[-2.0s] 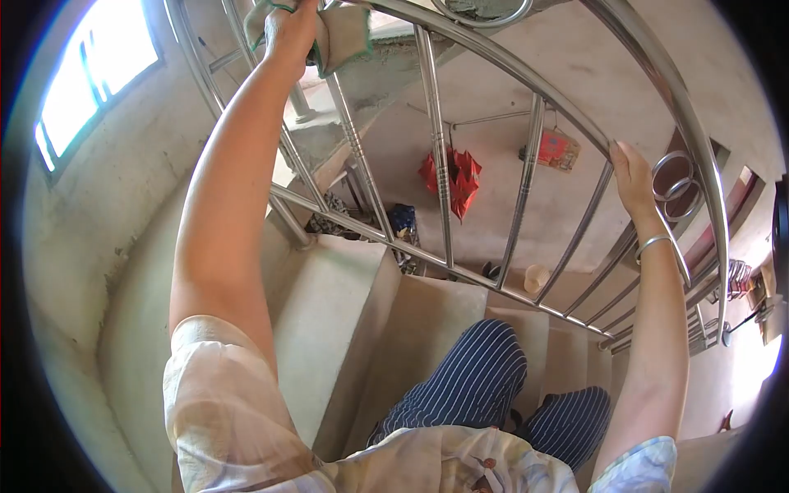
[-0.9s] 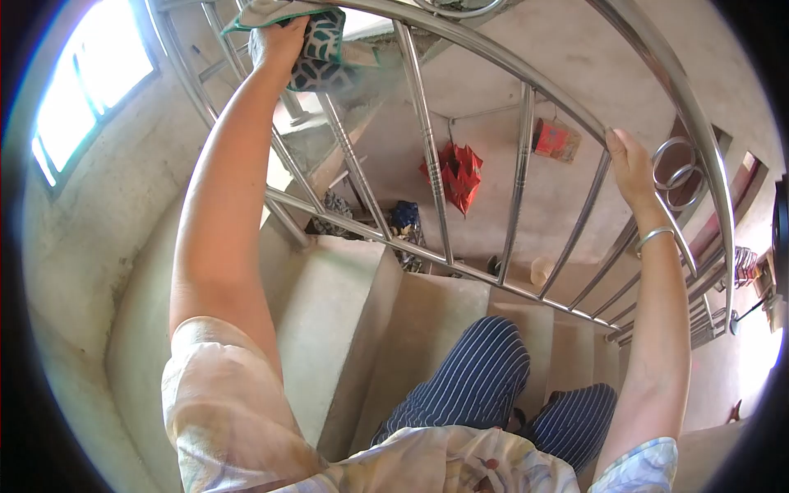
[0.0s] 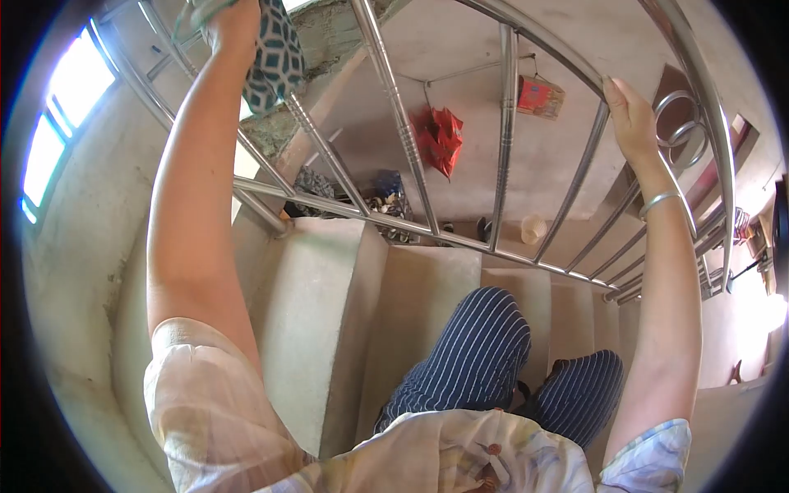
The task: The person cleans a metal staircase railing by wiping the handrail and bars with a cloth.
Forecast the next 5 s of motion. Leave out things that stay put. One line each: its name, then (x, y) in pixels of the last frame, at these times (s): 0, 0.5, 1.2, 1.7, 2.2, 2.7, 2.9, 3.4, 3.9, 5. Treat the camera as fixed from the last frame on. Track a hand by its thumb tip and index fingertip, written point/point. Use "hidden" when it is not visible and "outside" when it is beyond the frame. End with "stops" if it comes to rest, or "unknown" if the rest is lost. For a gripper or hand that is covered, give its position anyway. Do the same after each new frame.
teal and white patterned cloth: (264, 52) (362, 196) (182, 43) (269, 155) (234, 182) (287, 195) (283, 198) (293, 206) (330, 206) (357, 212)
left hand: outside (358, 170)/(344, 168) (165, 0)/(159, 8) (260, 125)/(248, 129) (234, 169)/(232, 158) (282, 199)/(278, 183) (274, 207)/(272, 190) (290, 211)/(281, 193) (321, 197)/(322, 189) (352, 214)/(354, 209)

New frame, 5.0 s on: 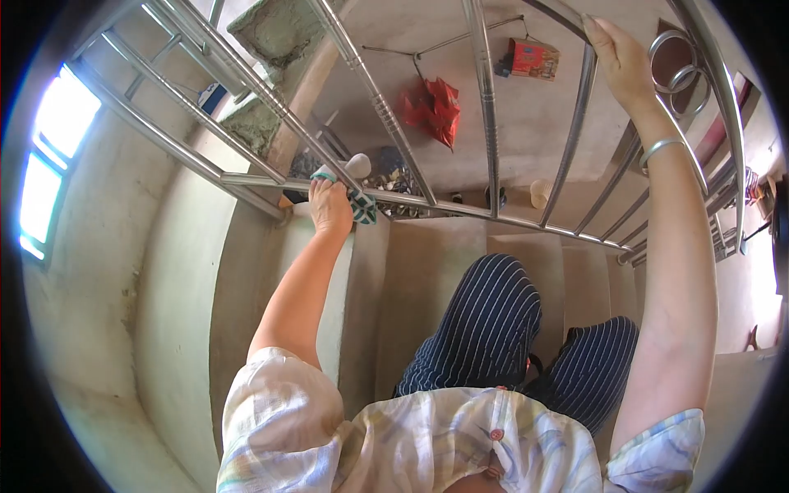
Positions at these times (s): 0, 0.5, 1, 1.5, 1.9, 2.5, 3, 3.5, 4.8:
teal and white patterned cloth: (349, 191) (403, 215) (422, 204) (423, 202) (477, 235) (496, 212) (486, 208) stops
left hand: (344, 193)/(345, 189) (389, 194)/(387, 187) (417, 205)/(417, 196) (421, 220)/(421, 200) (465, 248)/(471, 235) (486, 222)/(485, 208) (471, 221)/(470, 203) (479, 216)/(477, 205) (478, 215)/(480, 207)
right hand: (588, 26)/(591, 24) (590, 26)/(594, 30) (589, 18)/(591, 30) (592, 20)/(595, 35) (591, 22)/(596, 36) (591, 23)/(593, 34) (596, 128)/(600, 85) outside outside

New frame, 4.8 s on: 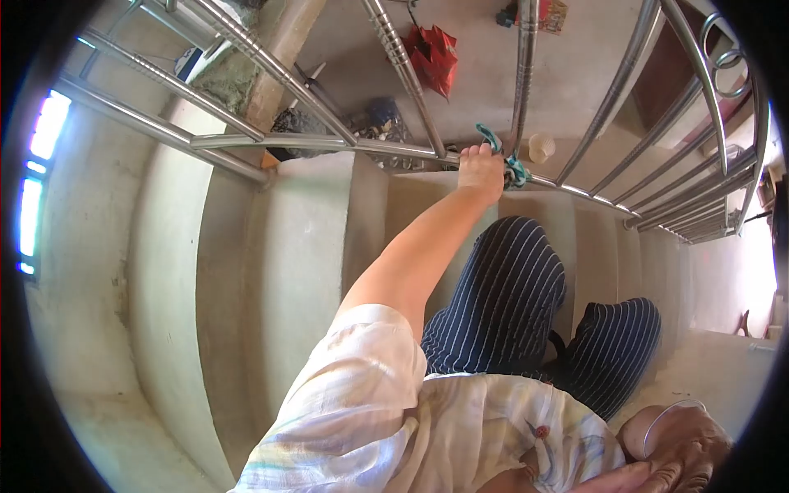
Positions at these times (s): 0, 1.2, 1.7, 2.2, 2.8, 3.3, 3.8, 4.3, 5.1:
teal and white patterned cloth: (507, 164) (530, 139) (555, 31) (555, 39) (530, 170) (564, 6) (540, 139) outside (412, 29)
left hand: (494, 170)/(495, 161) (528, 136)/(524, 113) (540, 34)/(536, 19) (549, 37)/(530, 7) (523, 161)/(522, 146) (552, 4)/outside (516, 135)/(511, 119) outside (397, 54)/(407, 14)

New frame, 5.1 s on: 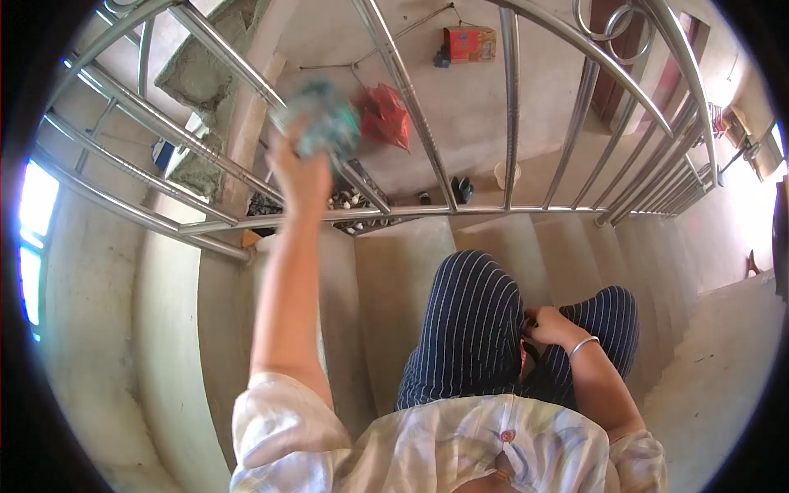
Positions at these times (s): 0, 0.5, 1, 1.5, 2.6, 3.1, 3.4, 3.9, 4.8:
teal and white patterned cloth: (320, 120) (371, 175) (245, 60) (357, 203) (293, 200) (126, 75) (259, 171) (313, 192) (339, 227)
left hand: (315, 143)/(313, 110) (372, 196)/(376, 174) (254, 79)/(239, 41) (349, 224)/(356, 197) (295, 204)/(281, 187) (123, 67)/(117, 71) (261, 175)/(243, 168) (322, 215)/(305, 191) (335, 244)/(335, 219)

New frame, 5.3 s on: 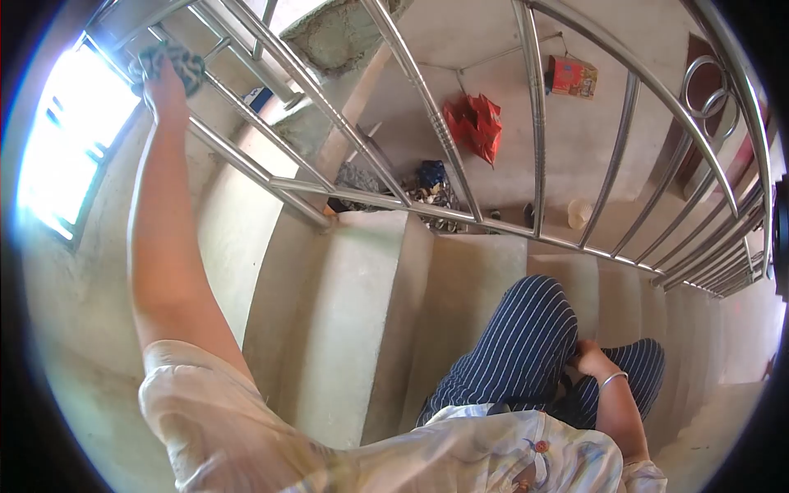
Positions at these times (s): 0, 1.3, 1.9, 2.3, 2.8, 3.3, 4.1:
teal and white patterned cloth: (170, 69) (193, 58) (338, 188) (388, 207) (386, 199) (370, 185) (454, 191)
left hand: (166, 52)/(169, 52) (199, 44)/(183, 53) (346, 194)/(327, 183) (380, 222)/(383, 202) (388, 214)/(383, 197) (381, 198)/(371, 191) (449, 210)/(447, 200)

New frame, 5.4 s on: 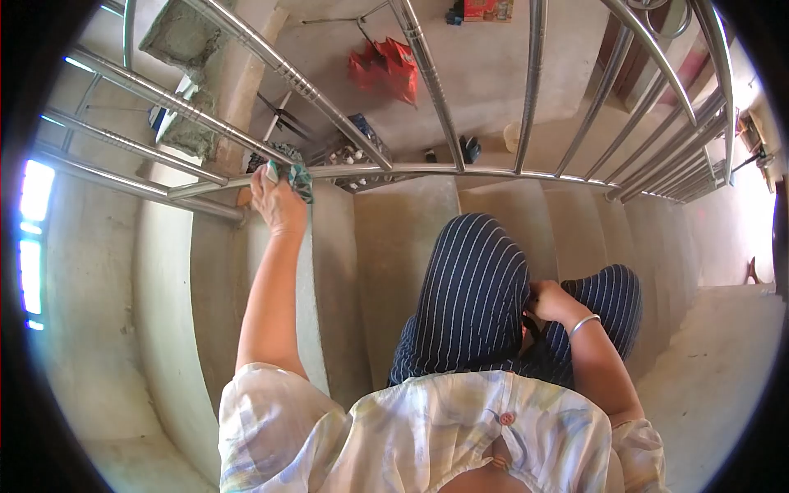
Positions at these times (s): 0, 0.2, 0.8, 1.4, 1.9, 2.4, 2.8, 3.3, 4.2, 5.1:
teal and white patterned cloth: (288, 174) (304, 182) (229, 10) (435, 192) (459, 180) (414, 181) (461, 176) outside (474, 165) (521, 175)
left hand: (289, 190)/(282, 176) (302, 197)/(295, 186) outside (434, 191)/(418, 178) (443, 179)/(441, 169) (400, 180)/(399, 174) (449, 176)/(446, 164) outside (473, 155)/(466, 155) (524, 162)/(514, 155)
right hand: (530, 304)/(526, 291) (529, 303)/(525, 289) (529, 304)/(526, 292) (529, 304)/(524, 293) (529, 306)/(527, 297) (531, 302)/(527, 297) (529, 301)/(527, 295) (526, 304)/(523, 295) (531, 307)/(526, 298) (536, 316)/(533, 309)

